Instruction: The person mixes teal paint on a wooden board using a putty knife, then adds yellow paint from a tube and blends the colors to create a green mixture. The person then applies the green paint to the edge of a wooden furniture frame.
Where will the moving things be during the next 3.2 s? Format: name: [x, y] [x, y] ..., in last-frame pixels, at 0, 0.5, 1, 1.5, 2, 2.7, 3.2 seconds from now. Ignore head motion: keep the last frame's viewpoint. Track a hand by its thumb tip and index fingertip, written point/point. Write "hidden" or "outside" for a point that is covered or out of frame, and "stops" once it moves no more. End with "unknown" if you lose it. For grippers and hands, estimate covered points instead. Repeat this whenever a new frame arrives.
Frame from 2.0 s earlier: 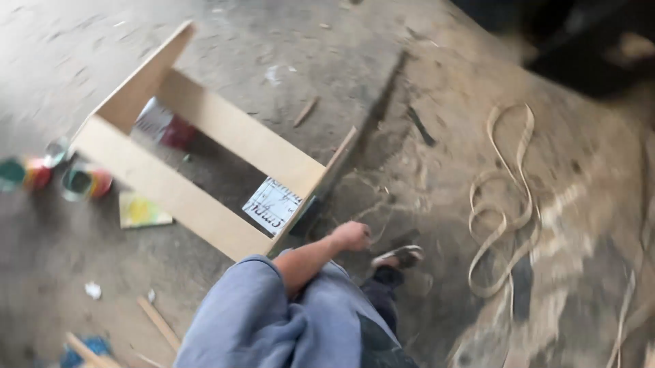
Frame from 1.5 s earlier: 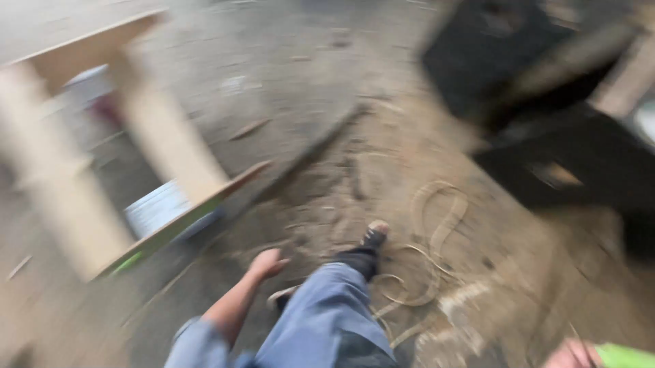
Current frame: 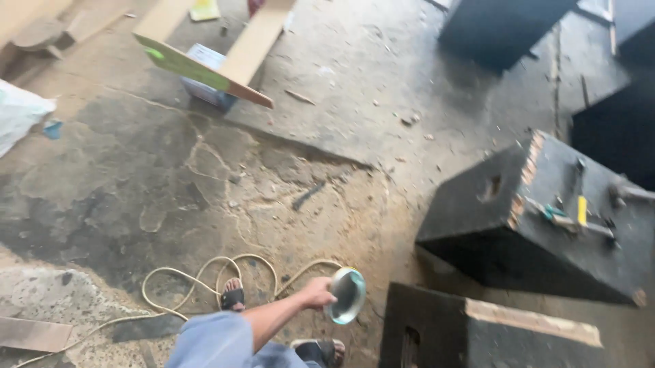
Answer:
metal putty knife: hidden [231, 169] [70, 10] outside outside outside outside
yellow-rimmed paint can lid: [346, 295] [43, 223] outside outside outside outside outside
left hand: [334, 302]/[335, 295] [80, 247]/[66, 248] outside outside outside outside outside

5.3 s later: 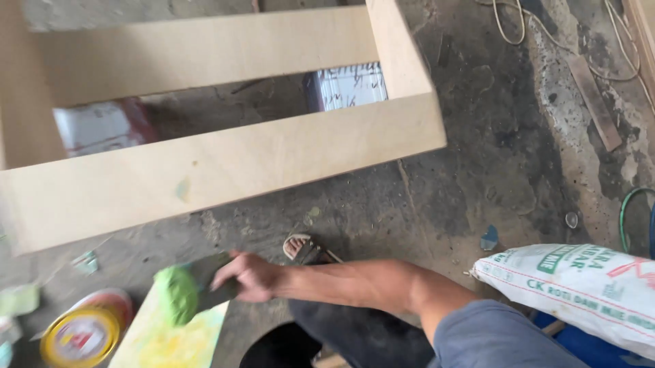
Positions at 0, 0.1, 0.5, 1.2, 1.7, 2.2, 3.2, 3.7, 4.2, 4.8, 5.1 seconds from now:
metal putty knife: [199, 286] [221, 303] outside outside outside outside outside outside outside outside outside
paint-stained wooden mixing board: hidden [168, 367] [402, 321] outside outside outside outside outside outside outside outside
right hand: [214, 288]/[198, 278] [258, 316]/[236, 300] outside outside outside outside outside outside outside outside outside

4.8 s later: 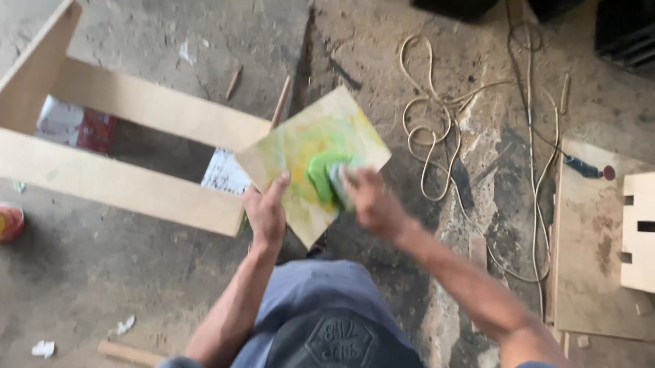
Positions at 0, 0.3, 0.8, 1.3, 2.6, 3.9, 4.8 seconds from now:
metal putty knife: [343, 182] [381, 182] [370, 183] [348, 189] [382, 164] [323, 147] [317, 62]
paint-stained wooden mixing board: [313, 164] [326, 193] [321, 164] [320, 166] [292, 179] [206, 96] [212, 91]
left hand: [286, 171]/[282, 170] [309, 198]/[310, 209] [304, 200]/[305, 219] [305, 197]/[301, 222] [269, 189]/[274, 198] [203, 147]/[194, 143] [227, 117]/[220, 124]
right hand: [367, 203]/[352, 189] [393, 198]/[376, 184] [377, 194]/[372, 188] [353, 189]/[341, 186] [387, 177]/[389, 147] [331, 160]/[322, 147] [321, 69]/[327, 66]

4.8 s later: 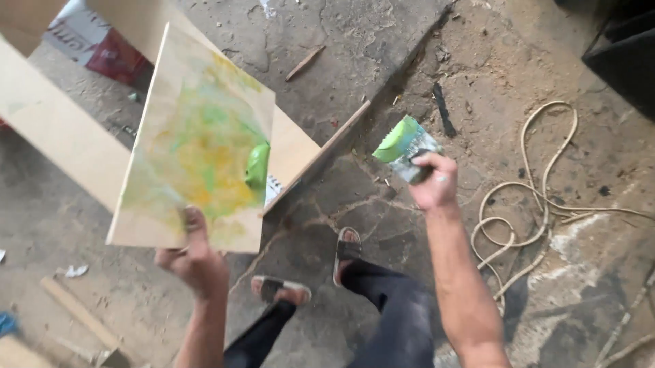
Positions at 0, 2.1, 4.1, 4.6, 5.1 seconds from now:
metal putty knife: [408, 150] [402, 139] hidden hidden [151, 186]
paint-stained wooden mixing board: [196, 148] [233, 165] hidden hidden [160, 207]
left hand: [195, 214]/[186, 208] [227, 173]/[215, 155] unknown
right hand: [408, 163]/[420, 166] [401, 151]/[406, 143] [365, 121]/[347, 110] [368, 118]/[366, 97] [322, 161]/[331, 144]

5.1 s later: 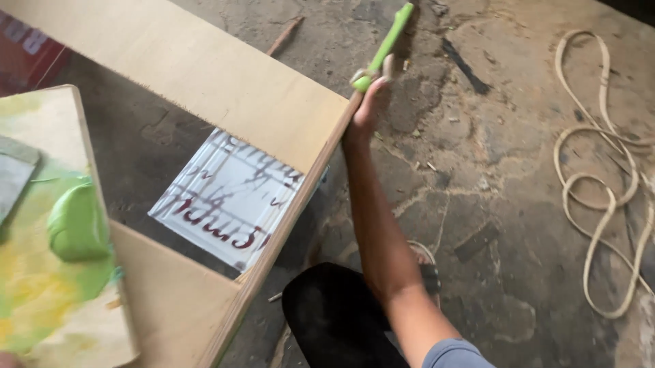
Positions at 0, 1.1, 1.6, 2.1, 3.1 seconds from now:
metal putty knife: [14, 176] hidden hidden hidden outside
paint-stained wooden mixing board: [53, 233] hidden hidden hidden outside
right hand: [385, 83]/[388, 59] [477, 68]/[447, 73] outside/[421, 9] [362, 28]/[387, 54] outside

